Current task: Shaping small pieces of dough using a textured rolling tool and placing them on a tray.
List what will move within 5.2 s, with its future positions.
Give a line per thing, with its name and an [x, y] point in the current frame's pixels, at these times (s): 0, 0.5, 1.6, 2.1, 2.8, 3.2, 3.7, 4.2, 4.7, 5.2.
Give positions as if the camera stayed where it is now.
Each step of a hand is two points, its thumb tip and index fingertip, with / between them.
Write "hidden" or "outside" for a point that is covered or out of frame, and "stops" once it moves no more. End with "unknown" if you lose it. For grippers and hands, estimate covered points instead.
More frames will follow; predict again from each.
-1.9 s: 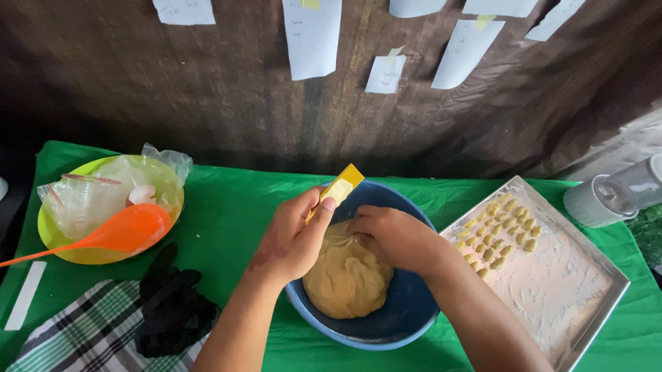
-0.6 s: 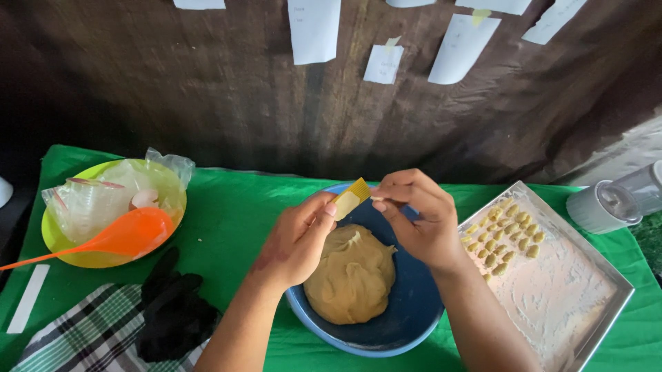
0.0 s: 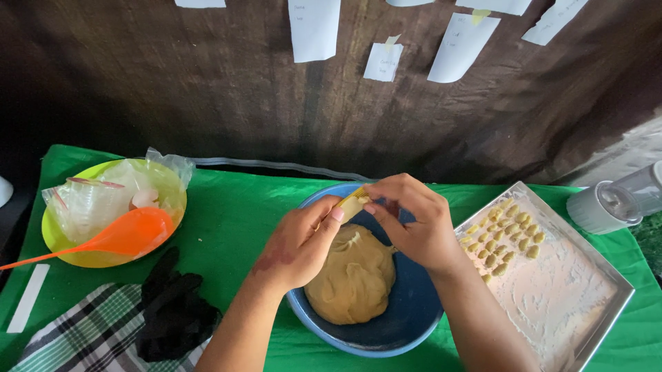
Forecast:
yellow ridged gnocchi paddle: [352, 203] [353, 204] [349, 218] [350, 218] [344, 225] [344, 226] [345, 227] [345, 218] stops
small piece of dough: [350, 208] [351, 209] [347, 225] [349, 223] [344, 228] [345, 228] [349, 229] [347, 219] [348, 218] [343, 222]
left hand: [338, 212]/[351, 212] [340, 211]/[351, 220] [342, 215]/[345, 229] [341, 213]/[342, 231] [355, 232]/[347, 235] [354, 235]/[347, 238] [349, 228]/[351, 239] [344, 223]/[342, 238] [343, 225]/[341, 234] [356, 228]/[346, 231]
right hand: [364, 204]/[360, 191] [367, 201]/[368, 187] [357, 221]/[349, 217] [354, 229]/[350, 211] [358, 218]/[353, 216] [360, 215]/[357, 218] [357, 216]/[358, 220] [355, 224]/[352, 215] stops

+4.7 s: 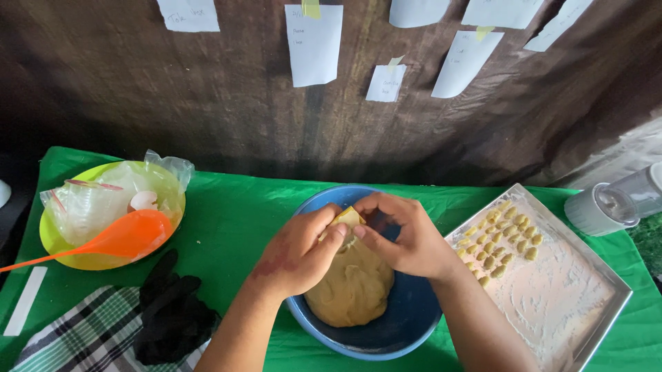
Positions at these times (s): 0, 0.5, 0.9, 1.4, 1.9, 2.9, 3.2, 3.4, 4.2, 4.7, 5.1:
yellow ridged gnocchi paddle: [344, 220] [342, 223] [343, 224] [344, 222] [344, 221] [343, 223] [343, 227] [343, 228] [349, 227] [348, 226] [352, 231]
small piece of dough: [346, 220] [342, 224] [344, 225] [345, 223] [345, 222] [344, 225] [344, 228] [344, 229] [352, 227] [350, 227] [355, 234]
left hand: [342, 228]/[340, 236] [355, 231]/[345, 234] [356, 237]/[345, 232] [346, 235]/[343, 231] [345, 231]/[344, 232] [354, 233]/[344, 238] [356, 236]/[343, 243] [354, 235]/[343, 245] [352, 226]/[341, 249] stops
right hand: [354, 231]/[350, 217] [352, 229]/[349, 221] [364, 221]/[354, 226] [354, 233]/[355, 222] [351, 234]/[354, 221] [361, 218]/[356, 224] [356, 222]/[357, 226] [357, 218]/[357, 226] [349, 227]/[349, 220] [354, 223]/[348, 221] [359, 211]/[350, 226]

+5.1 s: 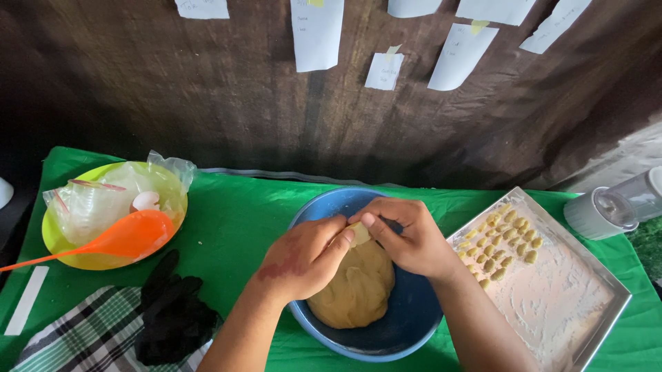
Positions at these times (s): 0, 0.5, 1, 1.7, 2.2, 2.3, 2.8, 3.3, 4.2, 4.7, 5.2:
yellow ridged gnocchi paddle: [354, 232] [353, 228] [346, 222] [349, 222] [348, 224] [348, 225] [347, 228] [357, 226] [360, 206] [364, 200] [365, 201]
small piece of dough: [357, 235] [355, 228] [348, 221] [350, 221] [349, 224] [349, 225] [348, 228] [359, 225] [363, 205] [366, 199] [367, 200]
left hand: [355, 228]/[342, 251] [349, 224]/[340, 249] [349, 226]/[339, 240] [337, 219]/[342, 239] [335, 229]/[335, 245] [336, 230]/[332, 247] [333, 225]/[340, 248] [343, 230]/[360, 242] [333, 224]/[346, 203] [342, 228]/[352, 217] [347, 233]/[355, 218]
right hand: [361, 212]/[352, 228] [371, 207]/[356, 216] [364, 218]/[355, 223] [353, 233]/[354, 216] [361, 224]/[352, 215] [362, 224]/[351, 216] [362, 224]/[351, 215] [351, 231]/[350, 220] [381, 200]/[368, 182] [348, 234]/[370, 165] [365, 215]/[377, 166]

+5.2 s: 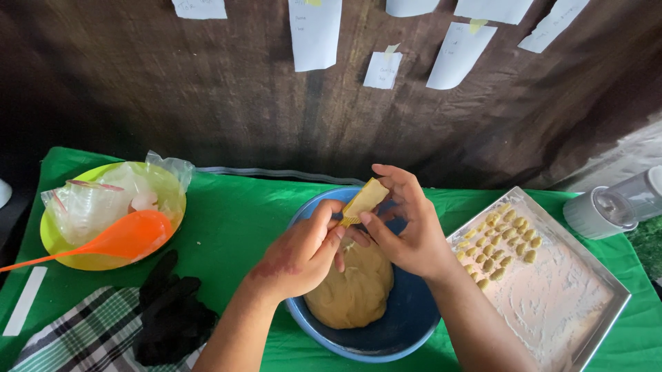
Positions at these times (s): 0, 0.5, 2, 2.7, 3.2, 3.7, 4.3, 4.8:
right hand: [364, 215]/[376, 167] [373, 205]/[380, 163] [363, 217]/[377, 165] [403, 190]/[391, 160] [357, 224]/[382, 162] [359, 218]/[382, 162] [362, 212]/[383, 162] [363, 214]/[387, 162]

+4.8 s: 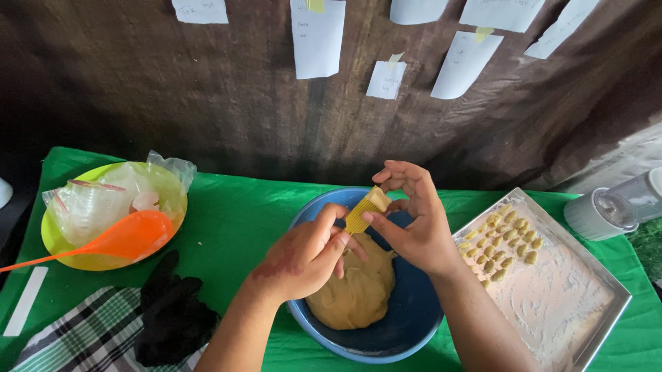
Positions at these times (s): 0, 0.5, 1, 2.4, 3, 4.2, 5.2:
yellow ridged gnocchi paddle: [364, 212] [366, 214] [365, 213] [367, 208] [362, 206] [359, 205] [328, 179]
small piece of dough: [378, 199] [382, 198] [381, 195] [407, 172] [527, 227] [513, 264] [513, 264]
left hand: [348, 239]/[356, 225] [347, 242]/[357, 226] [346, 239]/[356, 225] [345, 235]/[353, 222] [346, 230]/[349, 225] [342, 230]/[348, 225] [314, 207]/[324, 195]
right hand: [365, 214]/[389, 162] [375, 202]/[396, 161] [376, 200]/[390, 170] [412, 176]/[401, 165] [530, 229]/[528, 224] [536, 258]/[525, 253] [347, 236]/[344, 234]

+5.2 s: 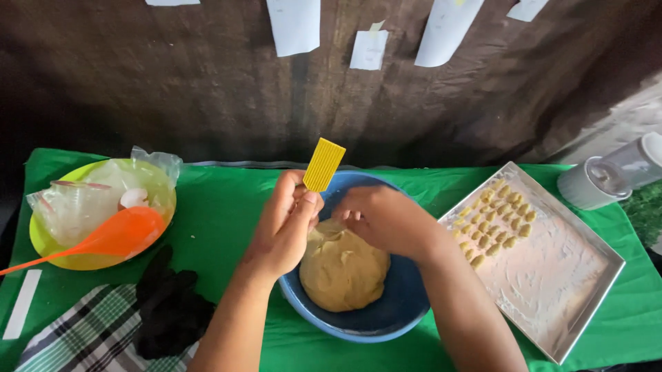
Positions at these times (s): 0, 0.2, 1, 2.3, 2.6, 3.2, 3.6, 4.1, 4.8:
yellow ridged gnocchi paddle: [323, 165] [335, 171] [338, 172] [336, 169] [336, 170] [337, 171] stops
left hand: [310, 194]/[320, 182] [318, 200]/[323, 186] [319, 199]/[325, 186] [317, 197]/[322, 184] [318, 198]/[322, 184] stops
right hand: [345, 221]/[342, 219] [352, 230]/[346, 223] [349, 260]/[347, 257] [356, 242]/[338, 233] [353, 237]/[347, 227] [350, 232]/[340, 230] [355, 231]/[352, 230] stops

